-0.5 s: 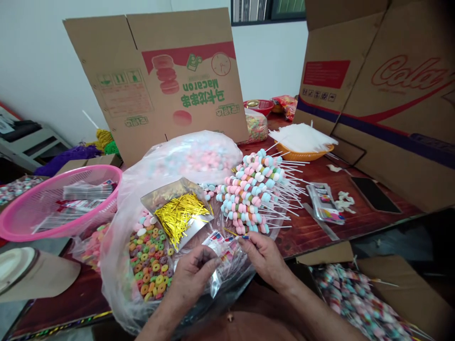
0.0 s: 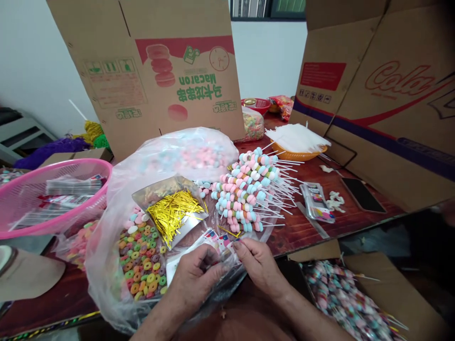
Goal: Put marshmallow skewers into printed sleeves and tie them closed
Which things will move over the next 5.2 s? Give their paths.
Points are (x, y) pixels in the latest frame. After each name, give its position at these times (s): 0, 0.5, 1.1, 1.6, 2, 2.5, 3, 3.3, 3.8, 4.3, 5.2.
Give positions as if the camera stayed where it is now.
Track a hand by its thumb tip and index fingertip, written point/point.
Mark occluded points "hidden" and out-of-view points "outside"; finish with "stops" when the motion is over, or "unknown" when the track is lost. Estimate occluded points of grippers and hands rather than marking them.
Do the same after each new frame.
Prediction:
marshmallow skewer with blue end: hidden (264, 188) (240, 250) (236, 257) (216, 242) (207, 241) (190, 254) (191, 240) (229, 209) (215, 226) (231, 260)
clear printed sleeve: (222, 250) (210, 246) (209, 252) (212, 252) (202, 258) (206, 265) (200, 263) (201, 251) (206, 250) (207, 249) (210, 254)
left hand: (230, 269)/(221, 271) (186, 257)/(195, 250) (196, 252)/(199, 250) (207, 243)/(203, 250) (176, 218)/(172, 208) (198, 233)/(201, 229) (194, 234)/(198, 234) (190, 238)/(196, 244) (189, 259)/(185, 281) (187, 265)/(192, 283) (194, 259)/(201, 254)
right hand: (234, 246)/(243, 266) (278, 206)/(271, 202) (279, 246)/(260, 240) (267, 259)/(252, 254) (237, 258)/(229, 263) (217, 270)/(219, 277) (201, 279)/(200, 275) (206, 258)/(205, 267) (229, 235)/(227, 235) (228, 253)/(228, 260) (260, 266)/(254, 272)

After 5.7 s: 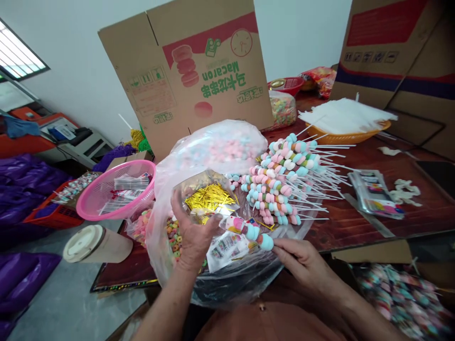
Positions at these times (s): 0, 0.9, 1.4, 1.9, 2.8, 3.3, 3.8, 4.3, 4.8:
marshmallow skewer with blue end: (249, 231) (221, 227) (224, 231) (229, 234) (233, 230) (232, 230) (234, 230) (228, 232) (229, 229)
clear printed sleeve: (233, 224) (225, 230) (226, 232) (232, 235) (235, 231) stops
left hand: (221, 210)/(188, 186) (210, 204)/(220, 215) (209, 202)/(212, 204) (211, 205)/(224, 215) (212, 206)/(225, 219) (207, 203)/(224, 213) (205, 205)/(221, 208) (213, 204)/(224, 216) (218, 206)/(227, 214)
right hand: (273, 249)/(268, 257) (247, 251)/(247, 261) (250, 252)/(253, 267) (250, 249)/(252, 265) (265, 244)/(257, 242) (263, 246)/(264, 254) (264, 248)/(263, 257) (262, 254)/(263, 259) (258, 253)/(255, 257)

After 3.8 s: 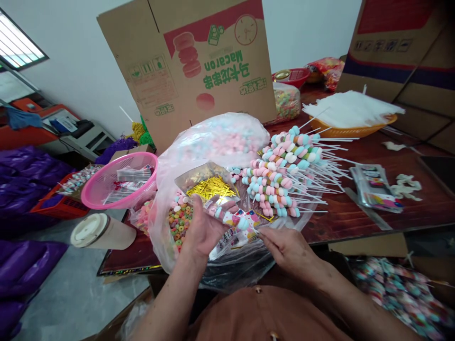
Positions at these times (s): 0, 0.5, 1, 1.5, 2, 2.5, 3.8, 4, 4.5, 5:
marshmallow skewer with blue end: (233, 220) (228, 222) (229, 219) (232, 217) (226, 211) (237, 200) (222, 272) (231, 271) (215, 250) (229, 255)
clear printed sleeve: (233, 220) (231, 223) (231, 220) (232, 217) (226, 211) (237, 200) (222, 272) (231, 271) (215, 250) (229, 255)
gold twist tie: hidden hidden hidden hidden hidden hidden hidden hidden (261, 214) (232, 231)
left hand: (206, 195)/(222, 199) (213, 195)/(224, 207) (218, 197)/(227, 205) (225, 203)/(240, 212) (230, 199)/(231, 210) (256, 229)/(260, 231) (242, 249)/(241, 264) (243, 270)/(244, 271) (228, 239)/(230, 238) (235, 234)/(236, 232)
right hand: (262, 237)/(261, 246) (260, 243)/(260, 248) (256, 242)/(253, 246) (254, 238)/(250, 242) (251, 239)/(248, 247) (251, 237)/(247, 242) (242, 252)/(230, 246) (247, 264)/(246, 268) (263, 217)/(259, 221) (240, 235)/(239, 241)

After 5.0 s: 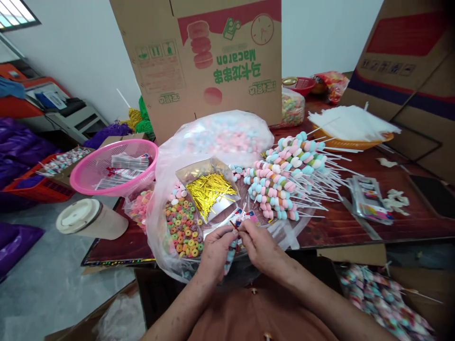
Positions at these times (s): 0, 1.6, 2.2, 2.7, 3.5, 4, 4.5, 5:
marshmallow skewer with blue end: (230, 251) (248, 204) (284, 220) (411, 292) hidden hidden hidden hidden
clear printed sleeve: (230, 251) (248, 204) (284, 220) (411, 292) hidden hidden hidden hidden
marshmallow skewer with pink ends: hidden hidden hidden hidden hidden hidden (286, 179) (286, 222)
clear printed sleeve: hidden hidden hidden (238, 226) (244, 222) (246, 223) (234, 213) (241, 226)
gold twist tie: (235, 227) (241, 228) (272, 237) hidden hidden hidden hidden hidden
left hand: (238, 231)/(238, 229) (209, 228)/(222, 247) (266, 243)/(263, 244) (237, 216)/(233, 217) (246, 230)/(244, 230) (258, 232)/(252, 231) (227, 217)/(232, 220) (232, 224)/(237, 226)
right hand: (243, 233)/(242, 238) (243, 227)/(248, 240) (265, 234)/(261, 227) (394, 284)/(395, 277) (254, 224)/(258, 236) (260, 228)/(265, 242) (310, 197)/(302, 196) (330, 231)/(312, 225)

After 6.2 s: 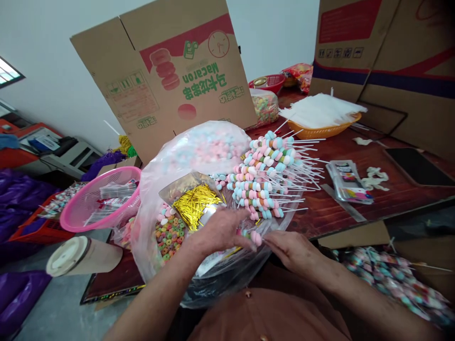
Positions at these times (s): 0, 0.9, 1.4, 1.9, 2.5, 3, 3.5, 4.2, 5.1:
marshmallow skewer with pink ends: (247, 235) (225, 238) (227, 231) (225, 238) (227, 231) (226, 229) (222, 228) (217, 223) (228, 241)
clear printed sleeve: (240, 233) (220, 232) (221, 228) (217, 230) (219, 226) (224, 227) (222, 228) (218, 223) (228, 240)
left hand: (253, 249)/(251, 222) (205, 207)/(213, 207) (204, 203)/(212, 203) (184, 208)/(198, 207) (190, 204)/(209, 206) (215, 200)/(221, 211) (220, 207)/(224, 208) (225, 214)/(234, 223) (248, 236)/(246, 233)
right hand: (268, 245)/(264, 252) (243, 255)/(247, 269) (255, 248)/(249, 251) (246, 256)/(248, 271) (246, 246)/(249, 262) (256, 242)/(247, 239) (238, 246)/(248, 263) (240, 244)/(241, 257) (258, 231)/(257, 237)

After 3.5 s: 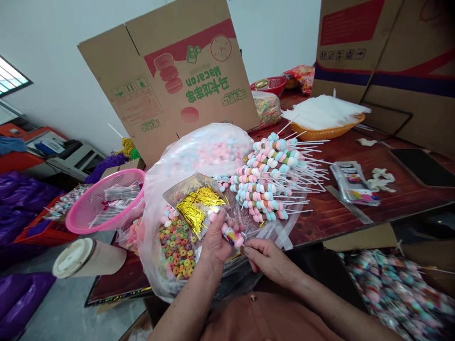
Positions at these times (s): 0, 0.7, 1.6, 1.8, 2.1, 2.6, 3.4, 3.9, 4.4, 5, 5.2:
marshmallow skewer with pink ends: (227, 229) (222, 224) (233, 242) (234, 240) (236, 253) (210, 281) (173, 283) (195, 275) (170, 288) (181, 284) (183, 282)
clear printed sleeve: (227, 229) (222, 224) (234, 240) (235, 238) (236, 253) (207, 285) (173, 283) (195, 275) (170, 288) (181, 284) (183, 282)
left hand: (225, 208)/(229, 209) (230, 215)/(239, 224) (254, 237)/(251, 234) (250, 226)/(251, 235) (258, 253)/(252, 256) (231, 274)/(226, 284) (178, 254)/(182, 261) (200, 274)/(204, 276) (169, 262)/(174, 264) (180, 256)/(182, 258) (182, 255)/(183, 256)
right hand: (244, 247)/(254, 265) (245, 246)/(246, 258) (263, 232)/(262, 238) (256, 219)/(253, 210) (242, 231)/(253, 242) (233, 261)/(227, 262) (191, 231)/(192, 233) (209, 268)/(211, 270) (195, 231)/(198, 234) (201, 217)/(203, 221) (204, 224)/(206, 225)

